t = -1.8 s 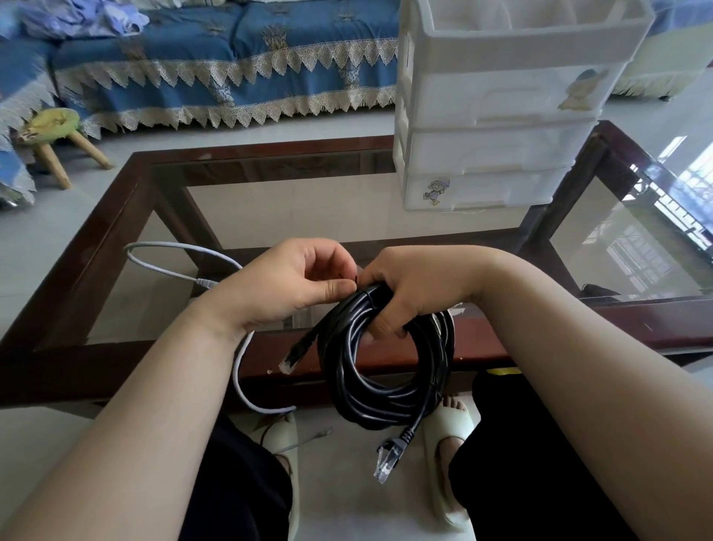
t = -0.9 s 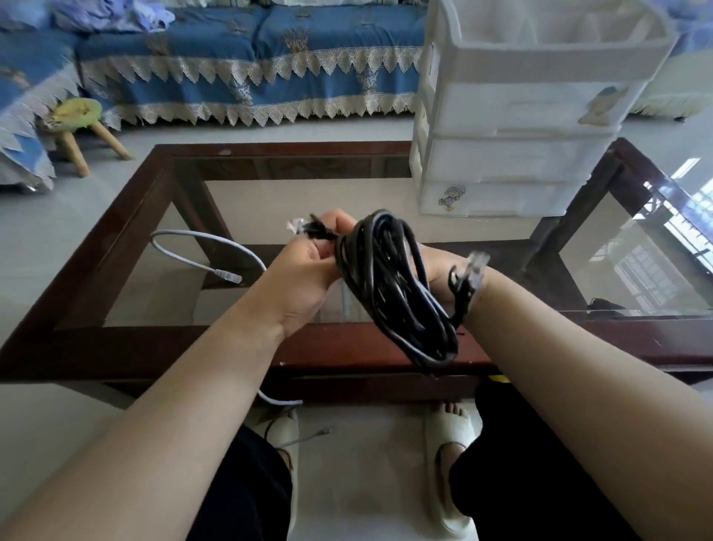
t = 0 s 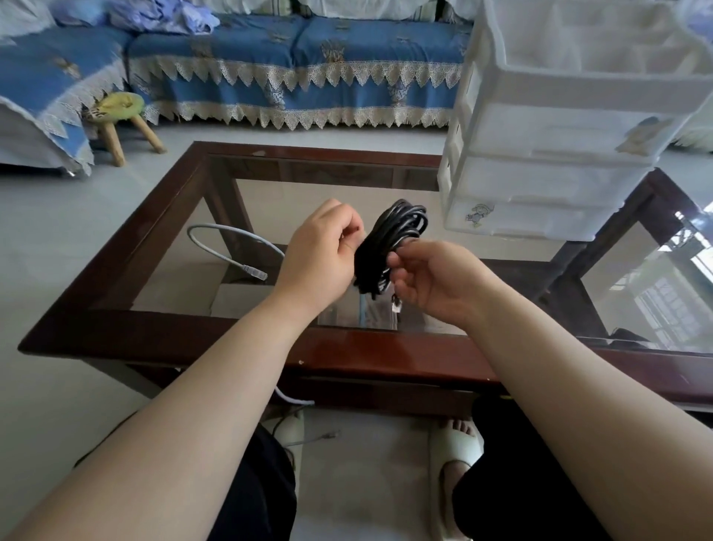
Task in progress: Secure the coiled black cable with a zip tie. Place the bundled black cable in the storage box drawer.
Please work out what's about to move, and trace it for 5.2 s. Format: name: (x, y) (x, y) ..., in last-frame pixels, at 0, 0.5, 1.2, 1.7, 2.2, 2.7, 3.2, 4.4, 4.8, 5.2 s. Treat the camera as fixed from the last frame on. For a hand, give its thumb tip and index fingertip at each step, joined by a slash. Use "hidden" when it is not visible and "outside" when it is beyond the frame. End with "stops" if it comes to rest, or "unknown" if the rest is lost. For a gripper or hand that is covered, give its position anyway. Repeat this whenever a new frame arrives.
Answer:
coiled black cable: (388, 243) (428, 294) (468, 361) (418, 279) (425, 307) (421, 289) (450, 272) (452, 260) stops
bottom plastic drawer: (528, 220) (528, 220) (528, 220) (528, 220) (528, 220) (528, 220) (528, 220) (532, 231) (535, 233) (540, 250)
left hand: (353, 230)/(352, 237) (392, 259)/(389, 269) (431, 291)/(431, 307) (410, 247)/(387, 268) (396, 262)/(390, 268) (408, 261)/(415, 252) (462, 248)/(438, 202) (478, 226)/(442, 227) (478, 225)/(441, 228) (472, 215)/(435, 229)
right hand: (396, 250)/(393, 255) (402, 259)/(399, 278) (420, 312)/(431, 333) (405, 228)/(414, 238) (403, 247)/(411, 263) (401, 252)/(414, 252) (454, 231)/(458, 241) (531, 203)/(521, 237) (536, 202)/(550, 227) (514, 238)/(538, 217)

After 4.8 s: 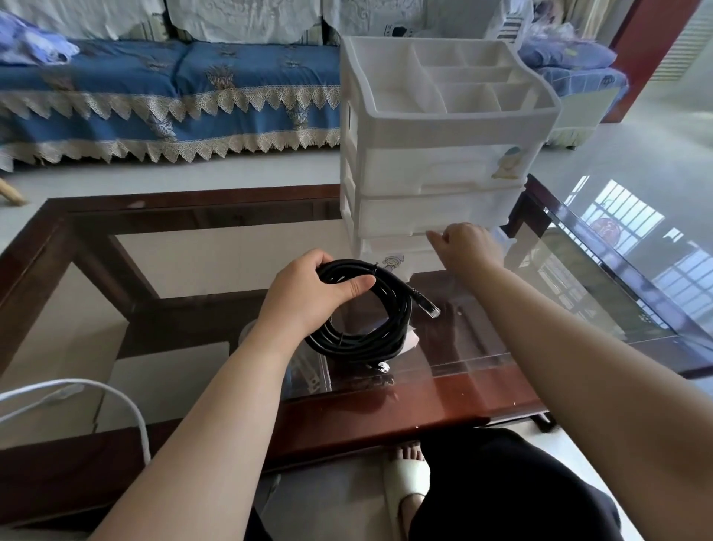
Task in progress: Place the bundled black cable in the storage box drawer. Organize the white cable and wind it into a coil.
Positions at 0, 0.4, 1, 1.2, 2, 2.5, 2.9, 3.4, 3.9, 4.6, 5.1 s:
coiled black cable: (359, 311) (358, 309) (359, 297) (365, 295) (420, 257) (424, 260) (429, 256) (429, 256) hidden hidden hidden
white network cable: (95, 385) (95, 385) (95, 385) (95, 385) (95, 385) (95, 385) (95, 385) (95, 385) (95, 385) (95, 385) outside
bottom plastic drawer: (437, 259) (444, 273) (457, 290) (457, 290) (464, 300) (467, 298) (462, 301) (460, 293) (434, 248) stops
left hand: (374, 273)/(341, 278) (367, 264)/(335, 279) (354, 259)/(345, 287) (341, 247)/(353, 280) (410, 317)/(384, 274) (410, 317)/(385, 272) (409, 273)/(389, 229) (419, 161)/(403, 102) (413, 169)/(405, 104) (260, 340)/(236, 337) (168, 402)/(167, 421)
right hand: (431, 230)/(449, 251) (419, 267)/(437, 240) (378, 295)/(363, 239) (383, 339)/(381, 302) (428, 281)/(424, 261) (437, 252)/(457, 249) (440, 289)/(465, 296) (443, 278)/(449, 298) (410, 262)/(418, 244) (320, 340)/(326, 335) (263, 384)/(274, 387)

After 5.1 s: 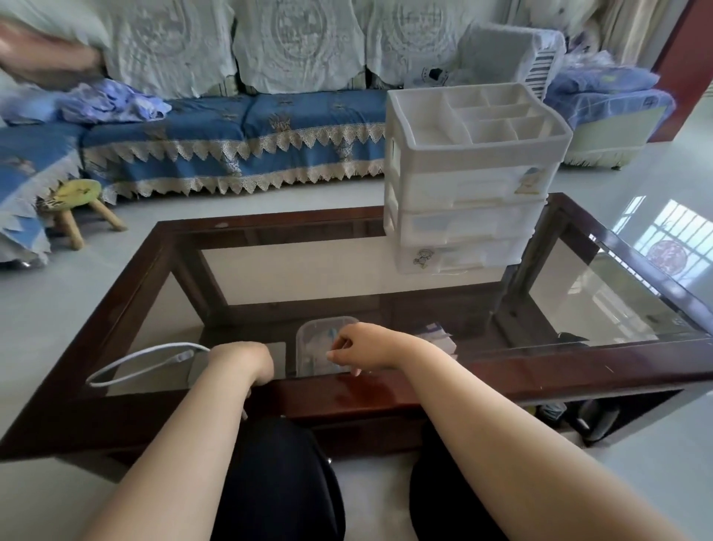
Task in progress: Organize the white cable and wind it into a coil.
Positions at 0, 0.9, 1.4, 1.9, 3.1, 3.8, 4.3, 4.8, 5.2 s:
white network cable: (167, 348) (326, 288) (347, 271) (283, 267) (322, 340) (304, 312) (246, 326) (298, 355) (329, 350)
left hand: (254, 367)/(253, 382) (300, 299)/(276, 269) (250, 266)/(271, 282) (214, 258)/(231, 257) (316, 284)/(319, 314) (277, 270)/(288, 281) (212, 277)/(224, 288) (312, 298)/(322, 320) (329, 297)/(322, 315)
right hand: (328, 352)/(334, 358) (343, 280)/(328, 299) (403, 279)/(391, 284) (356, 309)/(368, 314) (328, 283)/(345, 292) (342, 294)/(336, 301) (323, 342)/(322, 341) (318, 309)/(314, 315) (325, 293)/(352, 294)

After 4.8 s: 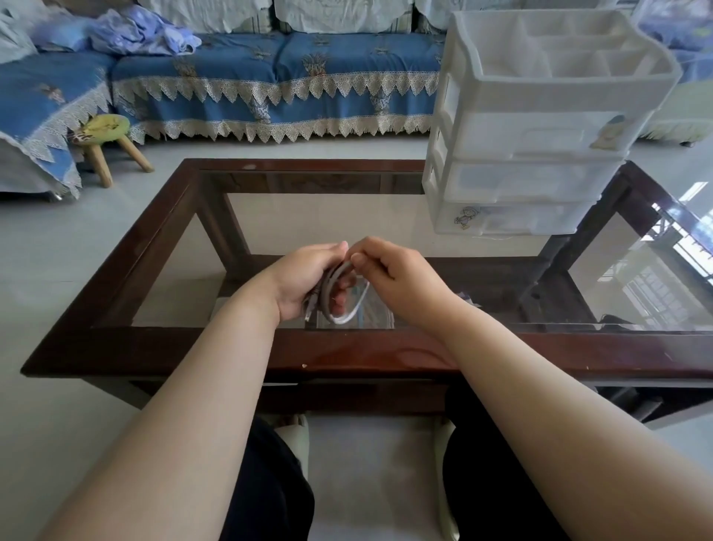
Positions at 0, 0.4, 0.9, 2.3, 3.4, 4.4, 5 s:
white network cable: (341, 293) (368, 291) (369, 284) (373, 244) (380, 290) (398, 283) (392, 282)
left hand: (347, 244)/(357, 268) (367, 244)/(359, 262) (368, 226)/(369, 259) (348, 226)/(370, 236) (367, 244)/(371, 266) (386, 235)/(391, 262) (381, 238)/(387, 259)
right hand: (354, 256)/(348, 262) (363, 238)/(392, 244) (383, 231)/(380, 259) (365, 242)/(358, 269) (380, 256)/(385, 253) (405, 248)/(400, 234) (454, 225)/(454, 226)

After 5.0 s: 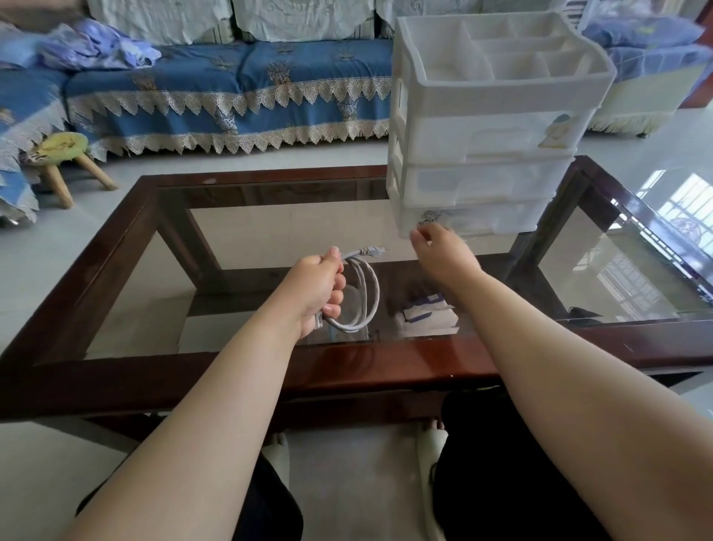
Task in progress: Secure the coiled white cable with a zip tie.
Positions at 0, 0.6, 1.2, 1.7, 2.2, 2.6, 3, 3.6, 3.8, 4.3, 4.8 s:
white network cable: (350, 293) (352, 290) (336, 290) (342, 316) (328, 329) (315, 322) (315, 304) (327, 306) (338, 317) (349, 317) (359, 307)
thin white tie: hidden hidden (400, 216) (363, 245) (318, 281) (304, 262) (293, 248) (309, 281) (322, 286) (329, 284) (329, 264)
left hand: (336, 249)/(342, 271) (336, 248)/(342, 272) (320, 247)/(329, 271) (325, 235)/(333, 286) (333, 266)/(330, 302) (317, 261)/(312, 296) (306, 246)/(311, 263) (314, 267)/(321, 280) (326, 282)/(340, 293) (337, 284)/(347, 275) (336, 262)/(334, 245)
right hand: (412, 230)/(415, 230) (444, 247)/(457, 238) (405, 225)/(411, 247) (334, 261)/(345, 273) (319, 295)/(330, 260) (306, 287)/(333, 284) (303, 274)/(332, 271) (315, 280)/(338, 268) (327, 286)/(347, 275) (337, 287)/(356, 274) (344, 271)/(359, 257)

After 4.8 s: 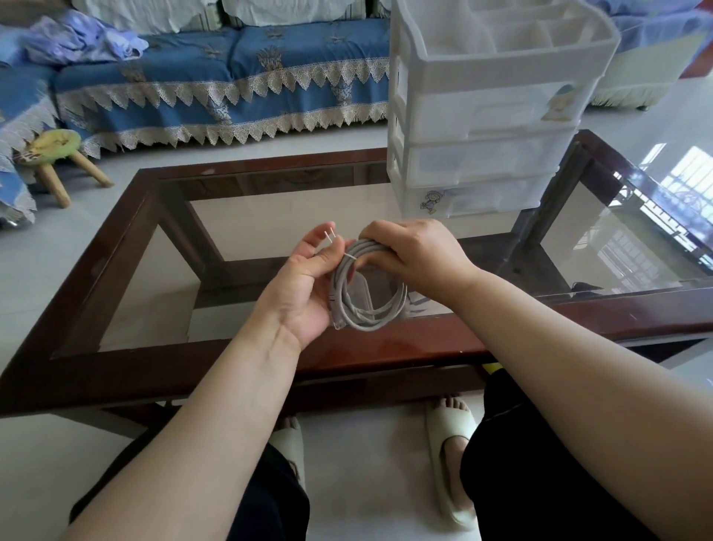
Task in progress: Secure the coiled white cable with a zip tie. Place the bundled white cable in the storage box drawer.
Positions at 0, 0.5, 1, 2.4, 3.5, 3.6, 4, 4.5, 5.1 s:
white network cable: (370, 287) (376, 210) (359, 213) (365, 286) (433, 227) (428, 226) (413, 215) (408, 197) (423, 200)
middle plastic drawer: (486, 158) (486, 158) (486, 158) (486, 158) (486, 158) (486, 158) (485, 157) (495, 164) (494, 186)
thin white tie: (339, 245) (335, 214) (316, 217) (349, 226) (453, 204) (451, 205) (440, 200) (433, 175) (453, 182)
left hand: (346, 243)/(343, 227) (334, 214)/(316, 206) (321, 208)/(300, 188) (357, 229)/(358, 214) (410, 223)/(423, 225) (402, 220)/(416, 224) (385, 206)/(400, 206) (378, 192)/(395, 192) (396, 188)/(407, 193)
right hand: (353, 252)/(367, 238) (345, 223)/(342, 272) (352, 239)/(341, 233) (352, 221)/(343, 254) (453, 184)/(445, 201) (475, 162)/(467, 179) (482, 135)/(477, 163) (499, 125)/(506, 157) (491, 167)/(497, 148)

